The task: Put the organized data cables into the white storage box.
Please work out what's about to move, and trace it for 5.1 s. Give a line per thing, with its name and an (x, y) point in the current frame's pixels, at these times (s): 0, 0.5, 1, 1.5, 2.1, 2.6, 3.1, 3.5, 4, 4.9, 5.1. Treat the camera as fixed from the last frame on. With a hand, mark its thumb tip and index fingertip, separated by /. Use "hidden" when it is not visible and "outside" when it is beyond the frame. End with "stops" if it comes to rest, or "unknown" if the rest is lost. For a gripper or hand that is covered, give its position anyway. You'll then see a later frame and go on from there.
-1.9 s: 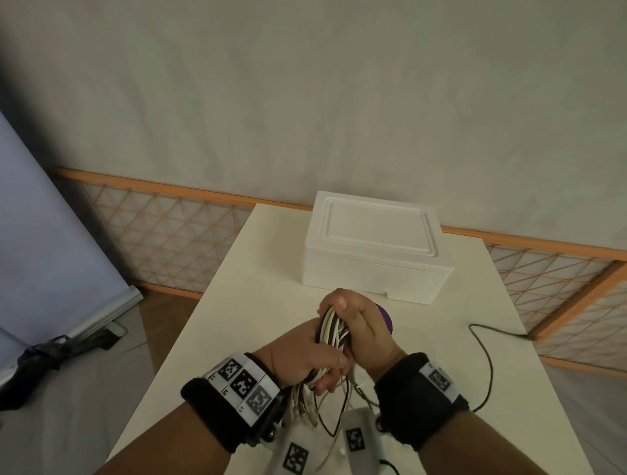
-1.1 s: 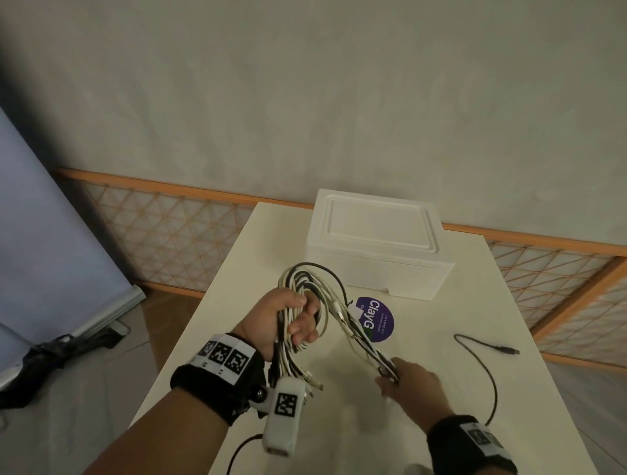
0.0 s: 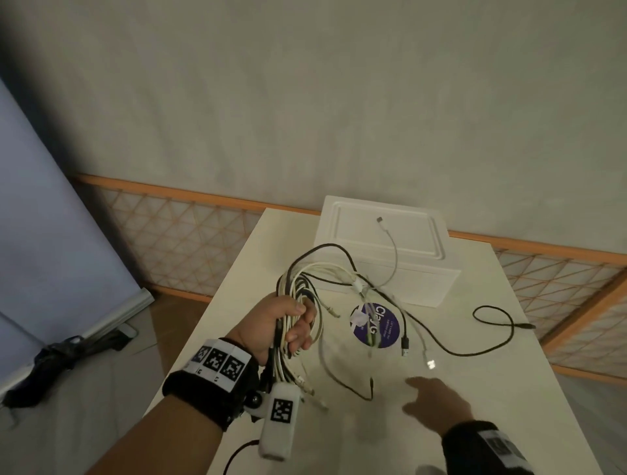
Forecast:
bundle of black and white data cables: (299, 313) (326, 333) (330, 344) (307, 319) (309, 327) (300, 321) (325, 353) (332, 353) (338, 360) (297, 314) (298, 315)
left hand: (307, 312)/(313, 320) (336, 348)/(337, 355) (339, 350)/(347, 359) (321, 299)/(331, 309) (321, 291)/(331, 293) (321, 312)/(322, 325) (348, 312)/(351, 346) (332, 300)/(371, 366) (357, 362)/(362, 371) (309, 307)/(319, 316) (310, 312)/(314, 321)
right hand: (397, 404)/(404, 380) (343, 338)/(354, 258) (325, 322)/(318, 316) (317, 347)/(319, 343) (329, 355)/(328, 347) (345, 379)/(347, 368) (344, 316)/(333, 306) (334, 339)/(311, 302) (346, 327)/(328, 325) (375, 351)/(363, 361) (389, 379)/(373, 390)

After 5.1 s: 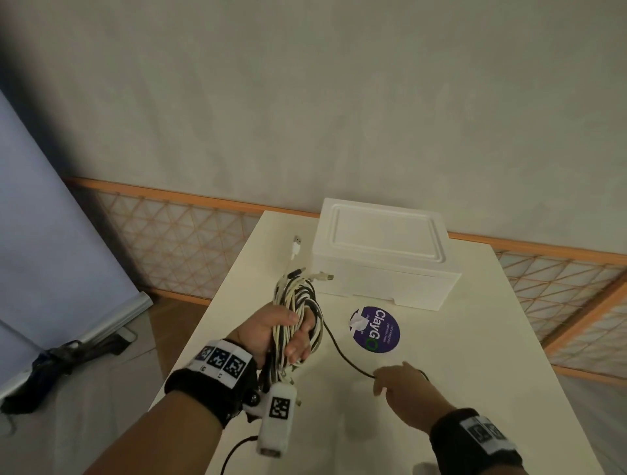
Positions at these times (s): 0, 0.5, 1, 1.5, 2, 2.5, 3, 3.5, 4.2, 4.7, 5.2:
bundle of black and white data cables: (296, 321) (326, 363) (317, 330) (276, 320) (315, 351) (306, 357) (305, 353) (313, 343) (299, 347) (296, 343) (309, 362)
left hand: (308, 320)/(313, 329) (344, 369)/(341, 379) (320, 323)/(331, 334) (302, 312)/(300, 333) (345, 365)/(336, 362) (324, 375)/(319, 384) (324, 362)/(321, 370) (321, 332)/(326, 334) (300, 312)/(306, 316) (289, 302)/(299, 311) (332, 314)/(337, 330)
right hand: (389, 386)/(374, 397) (327, 316)/(318, 324) (341, 343)/(338, 348) (324, 347)/(332, 344) (335, 327)/(324, 325) (352, 317)/(328, 304) (362, 342)/(355, 299) (334, 357)/(330, 361) (329, 363)/(326, 360) (324, 380)/(326, 380) (307, 400)/(306, 337)

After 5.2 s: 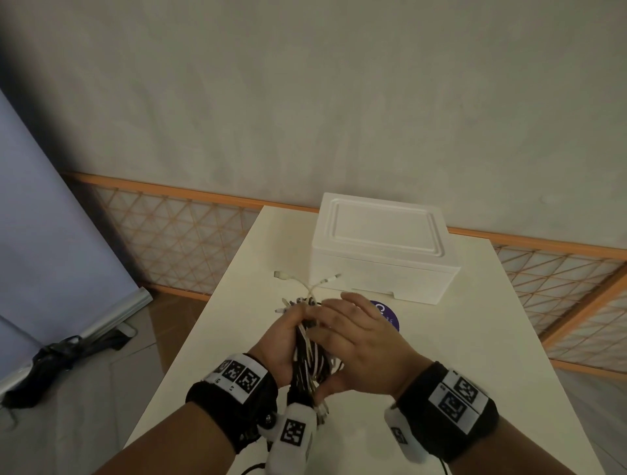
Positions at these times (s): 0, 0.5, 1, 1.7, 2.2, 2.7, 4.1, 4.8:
bundle of black and white data cables: (310, 353) (312, 361) (327, 370) (329, 375) (335, 347) (330, 333) (321, 340) (309, 337)
left hand: (332, 305)/(337, 321) (325, 325)/(332, 329) (348, 349)/(346, 375) (344, 368)/(349, 374) (354, 340)/(351, 331) (327, 332)/(340, 322) (314, 339)/(319, 338) (306, 337)/(303, 337)
right hand: (307, 390)/(306, 329) (300, 402)/(294, 306) (319, 323)/(318, 329) (317, 334)/(313, 329) (331, 300)/(332, 309) (332, 310)/(336, 294) (325, 318)/(313, 309) (352, 300)/(342, 282)

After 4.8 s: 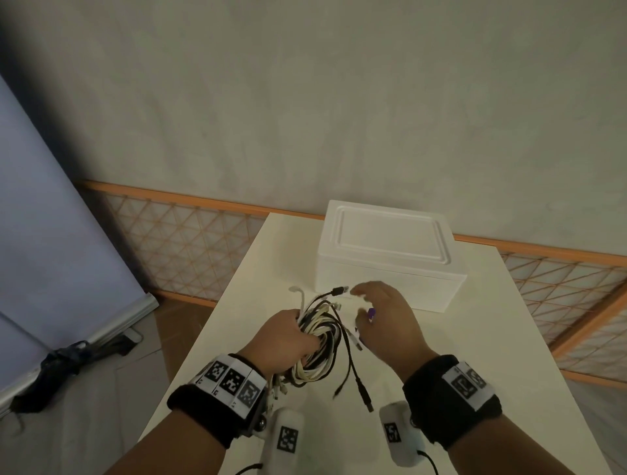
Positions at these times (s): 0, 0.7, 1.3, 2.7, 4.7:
bundle of black and white data cables: (315, 345) (331, 349) (330, 344) (312, 314) (294, 344)
white storage box drawer: (390, 282) (390, 282) (390, 282) (390, 282) (391, 305)
left hand: (312, 344)/(310, 344) (336, 352)/(335, 348) (327, 342)/(320, 331) (324, 313)/(308, 303) (291, 344)/(291, 337)
right hand: (359, 308)/(349, 290) (330, 338)/(327, 329) (327, 327)/(326, 309) (307, 357)/(316, 365) (368, 313)/(367, 311)

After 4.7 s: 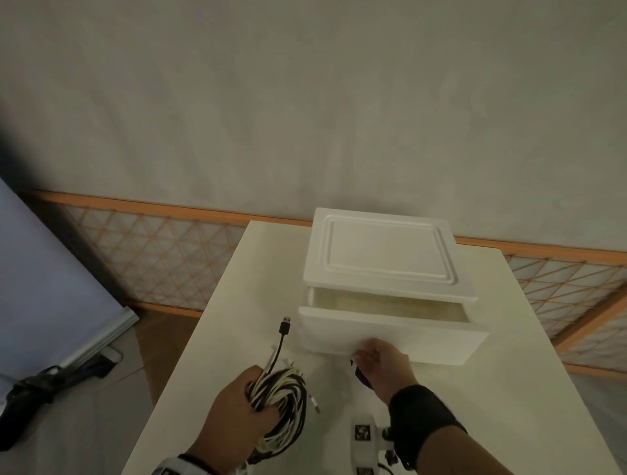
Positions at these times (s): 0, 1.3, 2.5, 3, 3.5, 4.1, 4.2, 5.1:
bundle of black and white data cables: (277, 409) outside (349, 334) (343, 330) (340, 334) (364, 345) stops
white storage box drawer: (392, 336) (399, 395) (399, 395) (399, 395) (399, 395) (399, 395) (399, 395) (385, 358)
left hand: (273, 408)/(272, 401) (338, 380)/(316, 341) (303, 393)/(319, 395) unknown
right hand: (366, 347)/(364, 345) (335, 374)/(346, 360) (343, 345)/(329, 323) (355, 368)/(321, 321) (353, 368)/(320, 322) (423, 298)/(424, 302) (472, 334)/(477, 343) (418, 368)/(443, 371)

